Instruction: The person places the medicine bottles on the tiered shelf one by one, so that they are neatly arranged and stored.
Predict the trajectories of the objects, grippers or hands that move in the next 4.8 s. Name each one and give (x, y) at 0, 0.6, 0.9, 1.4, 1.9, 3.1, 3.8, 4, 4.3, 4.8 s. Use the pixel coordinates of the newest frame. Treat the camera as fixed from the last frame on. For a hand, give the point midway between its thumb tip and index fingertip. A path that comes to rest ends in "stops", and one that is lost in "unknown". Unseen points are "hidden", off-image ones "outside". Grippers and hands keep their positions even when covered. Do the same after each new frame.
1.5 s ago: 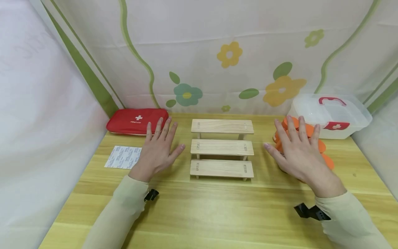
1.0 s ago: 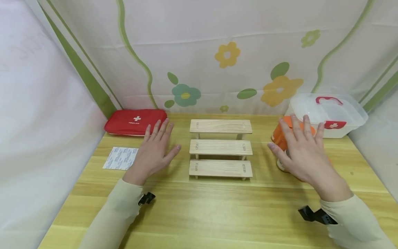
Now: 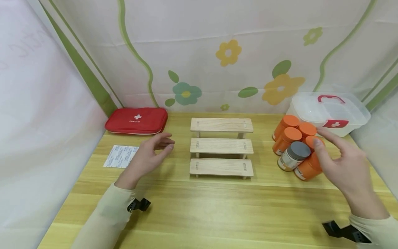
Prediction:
orange bottle with white label: (309, 167) (309, 167) (309, 167) (311, 165) (312, 165) (332, 154) (307, 133) (293, 128) (279, 123) (256, 115)
left hand: (172, 142) (186, 160) (190, 164) (192, 166) stops
right hand: (320, 135) (334, 152) (330, 161) (323, 163) (323, 165) (347, 149) (321, 128) (307, 123) (292, 117) (267, 110)

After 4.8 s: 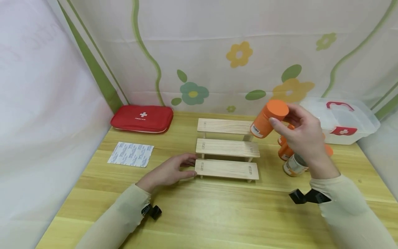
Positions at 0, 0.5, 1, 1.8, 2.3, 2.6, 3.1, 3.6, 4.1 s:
orange bottle with white label: (269, 118) (247, 114) (227, 111) (210, 111) stops
right hand: (276, 113) (252, 109) (232, 104) (211, 104) (209, 106) (214, 107) (234, 110) (263, 119) (287, 132)

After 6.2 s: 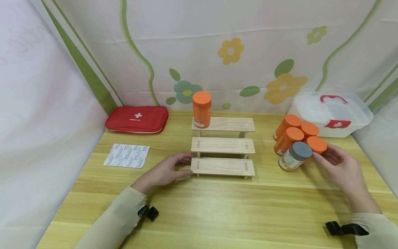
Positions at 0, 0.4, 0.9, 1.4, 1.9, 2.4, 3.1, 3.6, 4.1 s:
large orange bottle: (315, 147) (317, 148) (330, 143) (334, 125) (310, 115) (294, 109) (269, 109) (255, 111) (250, 112)
right hand: (320, 149) (323, 149) (343, 141) (350, 123) (325, 111) (307, 105) (279, 104) (264, 107) (257, 107)

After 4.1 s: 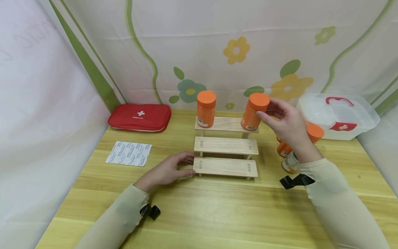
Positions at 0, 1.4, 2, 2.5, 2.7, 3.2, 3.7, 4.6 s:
white bottle with gray cap: (290, 163) (290, 163) (290, 163) (303, 160) (302, 160) (302, 160) (304, 161) (299, 153)
right hand: (262, 107) (301, 131) (314, 149) (309, 157) (308, 157) (308, 157) (311, 159) (307, 152)

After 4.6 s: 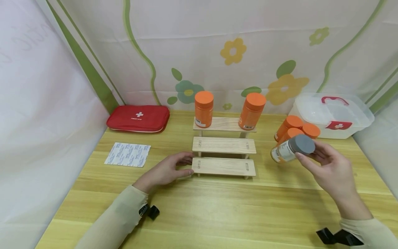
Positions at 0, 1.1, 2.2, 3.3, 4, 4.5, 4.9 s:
white bottle with gray cap: (292, 149) (262, 136) (227, 131) (204, 132) stops
right hand: (304, 150) (273, 138) (234, 132) (205, 129) (206, 129) (220, 132) (241, 134)

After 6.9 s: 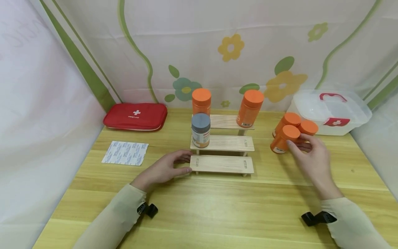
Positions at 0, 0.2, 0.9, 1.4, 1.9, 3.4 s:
small orange bottle: (284, 139) (281, 138) (278, 138) (281, 135) (279, 131) (245, 131)
right hand: (295, 139) (290, 138) (286, 134) (290, 133) (289, 130) (251, 129)

